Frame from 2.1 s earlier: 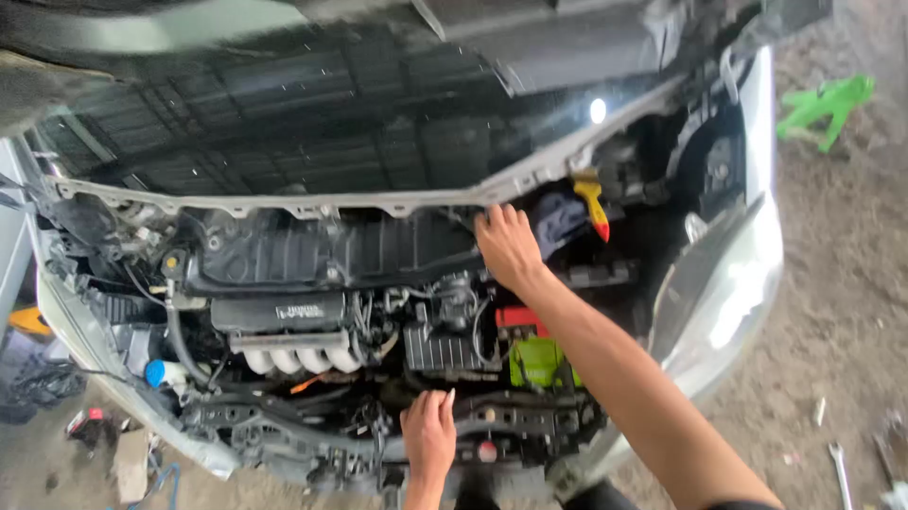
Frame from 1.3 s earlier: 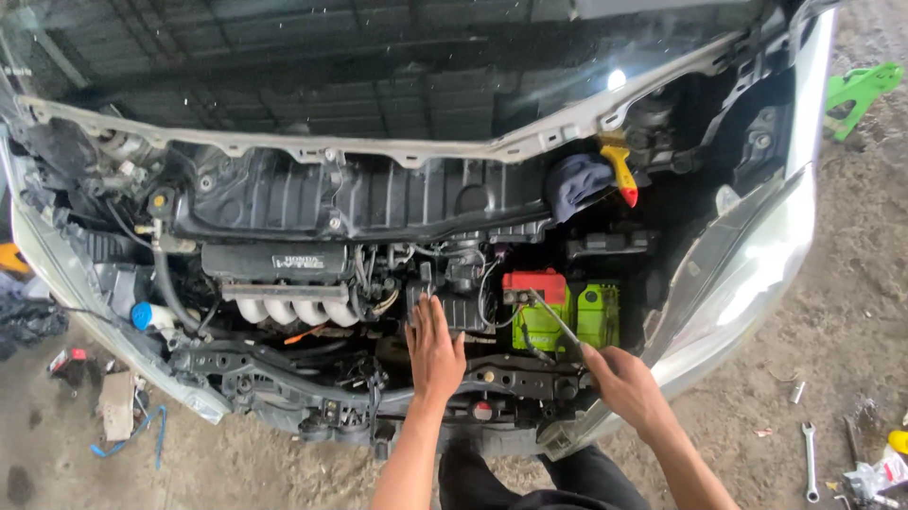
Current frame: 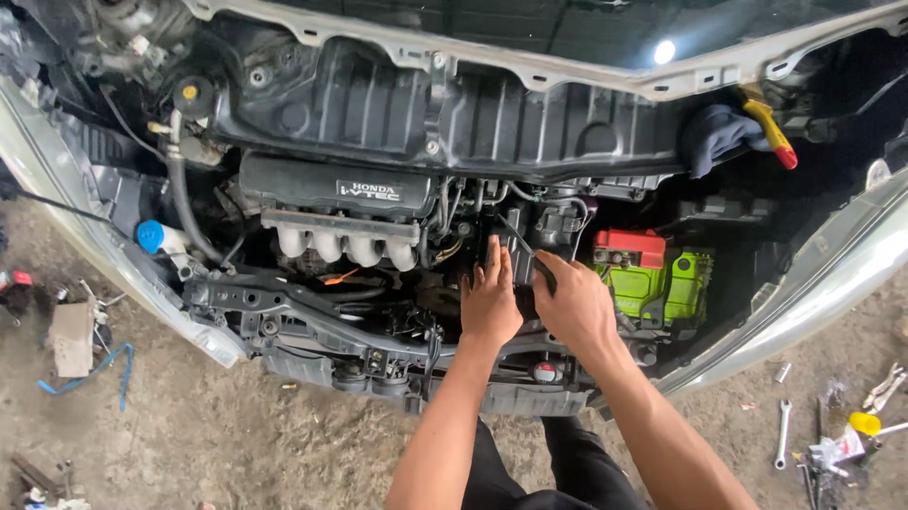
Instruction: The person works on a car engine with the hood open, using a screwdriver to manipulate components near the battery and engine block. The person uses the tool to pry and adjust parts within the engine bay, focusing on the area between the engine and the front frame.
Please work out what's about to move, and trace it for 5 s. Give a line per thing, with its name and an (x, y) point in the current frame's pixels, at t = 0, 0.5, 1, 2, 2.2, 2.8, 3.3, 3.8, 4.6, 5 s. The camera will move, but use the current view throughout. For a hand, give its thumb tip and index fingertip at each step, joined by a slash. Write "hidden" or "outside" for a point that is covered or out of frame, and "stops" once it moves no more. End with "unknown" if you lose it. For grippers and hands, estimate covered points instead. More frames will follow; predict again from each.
black-handled screwdriver: (528, 251) (510, 239) (516, 238) (523, 248) (514, 238) (518, 229) (515, 229) (518, 222) (509, 205) (521, 215)
left hand: (509, 301)/(503, 253) (508, 277)/(505, 249) (515, 232)/(503, 217) (509, 236)/(502, 219) (509, 237)/(501, 220) (511, 237)/(504, 221) (514, 239)/(507, 224) (513, 240)/(487, 220) (515, 240)/(494, 211) (516, 238)/(496, 210)
right hand: (538, 271)/(536, 254) (524, 261)/(516, 245) (535, 269)/(523, 238) (531, 275)/(535, 247) (526, 274)/(526, 242) (550, 252)/(533, 235) (555, 253)/(532, 238) (556, 249)/(539, 233) (541, 207)/(519, 210) (545, 245)/(531, 216)

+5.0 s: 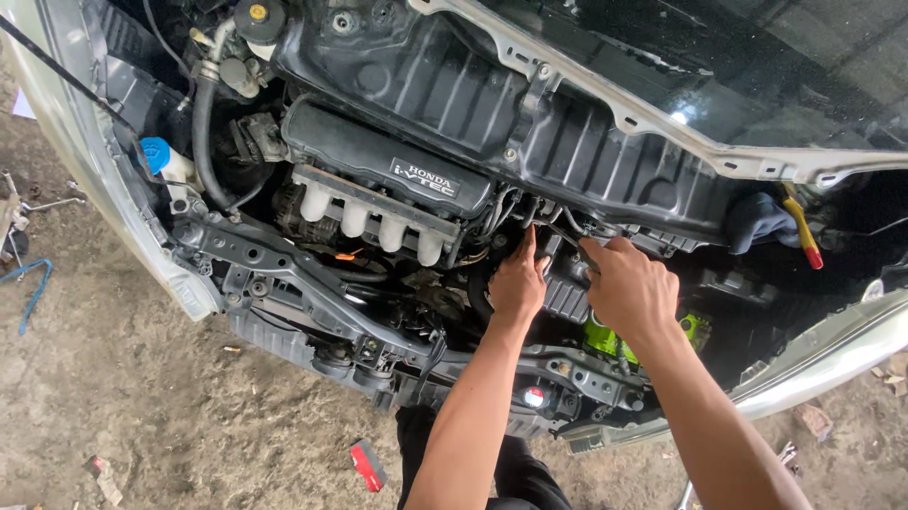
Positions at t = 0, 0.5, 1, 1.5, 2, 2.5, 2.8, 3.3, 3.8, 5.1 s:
black-handled screwdriver: (576, 244) (564, 232) (578, 255) (569, 265) (547, 260) (530, 241) (538, 234) (537, 229) (547, 227) (529, 241)
left hand: (546, 260)/(532, 228) (548, 260)/(533, 227) (548, 260)/(534, 230) (482, 219)/(466, 166) (498, 223)/(465, 162) stops
right hand: (595, 279)/(584, 247) (593, 249)/(581, 242) (581, 283)/(583, 251) (566, 291)/(573, 265) (544, 277)/(550, 258) (525, 248)/(537, 234) (531, 244)/(539, 221) (533, 239)/(540, 221) (546, 231)/(538, 222) (523, 254)/(531, 233)

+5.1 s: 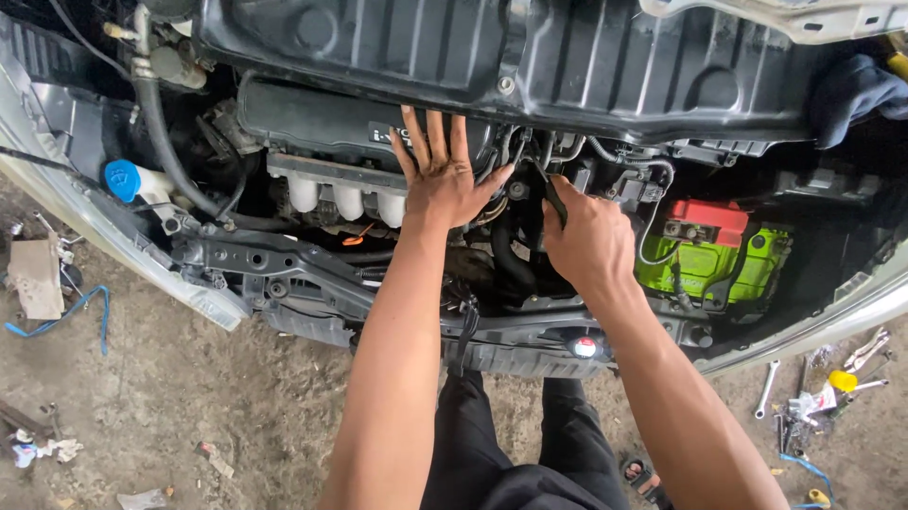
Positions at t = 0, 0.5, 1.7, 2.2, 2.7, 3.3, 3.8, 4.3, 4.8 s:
black-handled screwdriver: (550, 190) (551, 187) (550, 180) (550, 181) (545, 176) (545, 161) (539, 166) (562, 184) (551, 179)
right hand: (545, 209)/(552, 179) (547, 202)/(553, 177) (543, 187)/(547, 170) (547, 193)/(550, 168) (543, 208)/(537, 173) (553, 188)/(541, 165) (544, 192)/(537, 168) (576, 209)/(563, 177) (549, 198)/(548, 167)

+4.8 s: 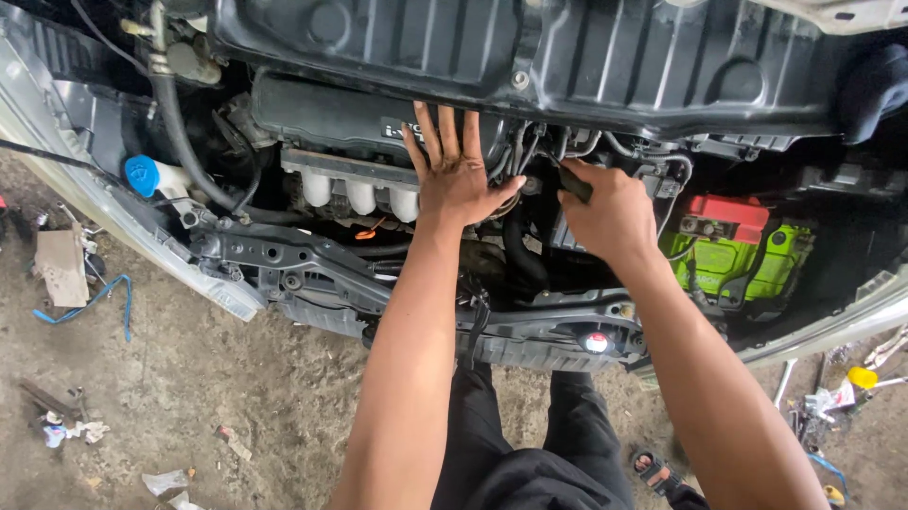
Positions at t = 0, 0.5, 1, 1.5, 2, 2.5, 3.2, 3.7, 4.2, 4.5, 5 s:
black-handled screwdriver: (567, 177) (559, 168) (556, 160) (592, 202) (630, 222) (636, 254) (648, 210) (614, 193) (648, 208) (640, 194) (648, 197)
left hand: (520, 180)/(473, 103) (520, 178)/(470, 102) (525, 180)/(470, 103) (522, 181)/(465, 105) (520, 179)/(464, 101) (533, 185)/(470, 108) (580, 164)/(481, 118) (591, 162)/(486, 117) (595, 162)/(487, 111) (584, 166)/(481, 110) (583, 167)/(484, 109)
right hand: (565, 197)/(564, 165) (566, 201)/(559, 168) (562, 198)/(556, 161) (589, 234)/(591, 192) (622, 253)/(629, 220) (643, 271)/(640, 250) (651, 225)/(649, 205) (619, 199)/(608, 191) (653, 225)/(647, 210) (631, 215)/(644, 190) (637, 218)/(651, 191)

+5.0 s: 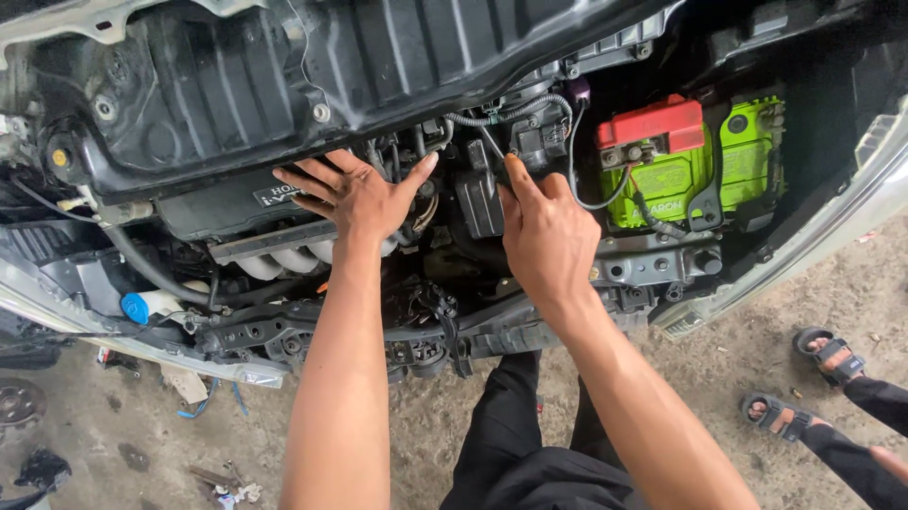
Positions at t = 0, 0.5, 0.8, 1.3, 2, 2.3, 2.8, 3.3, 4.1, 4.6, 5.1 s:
black-handled screwdriver: (505, 164) (498, 167) (509, 156) (502, 162) (504, 166) (502, 166) (500, 161) (481, 147) (491, 161) (492, 166) (566, 300)
right hand: (503, 191)/(507, 156) (498, 185)/(502, 156) (509, 185)/(511, 151) (497, 194)/(508, 160) (506, 192)/(511, 159) (504, 199)/(504, 163) (499, 191)/(504, 159) (478, 171)/(481, 140) (489, 182)/(494, 151) (487, 180)/(500, 163) (572, 324)/(577, 306)

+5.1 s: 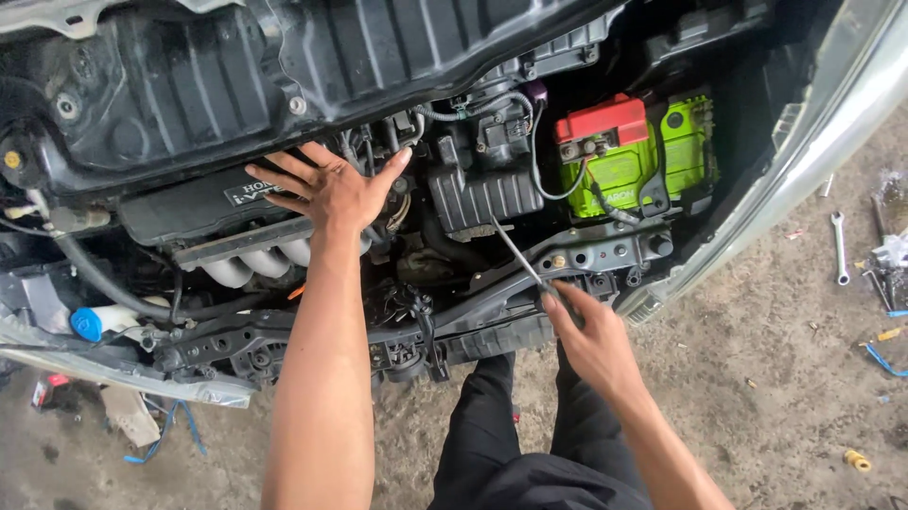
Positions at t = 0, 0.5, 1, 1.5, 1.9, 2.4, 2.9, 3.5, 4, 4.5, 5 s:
black-handled screwdriver: (539, 280) (615, 368) (613, 352) (609, 351) (598, 322) (595, 320) (595, 323) (597, 323) (616, 329) stops
left hand: (408, 155)/(306, 149) (552, 275)/(531, 235) (576, 268)/(548, 232) (571, 266)/(544, 237) (572, 265)/(545, 237) (574, 266)/(546, 237) (573, 262)/(545, 236) (571, 263)/(544, 237) (552, 248)/(546, 261) (572, 272)/(541, 242) (560, 270)/(546, 264)
right hand: (546, 300)/(549, 287) (618, 393)/(623, 378) (612, 375)/(621, 356) (610, 375)/(614, 348) (605, 354)/(599, 331) (609, 356)/(604, 329) (606, 356)/(605, 315) (603, 347)/(608, 323) (619, 353)/(623, 324) (607, 357)/(608, 331) (609, 352)/(610, 327)

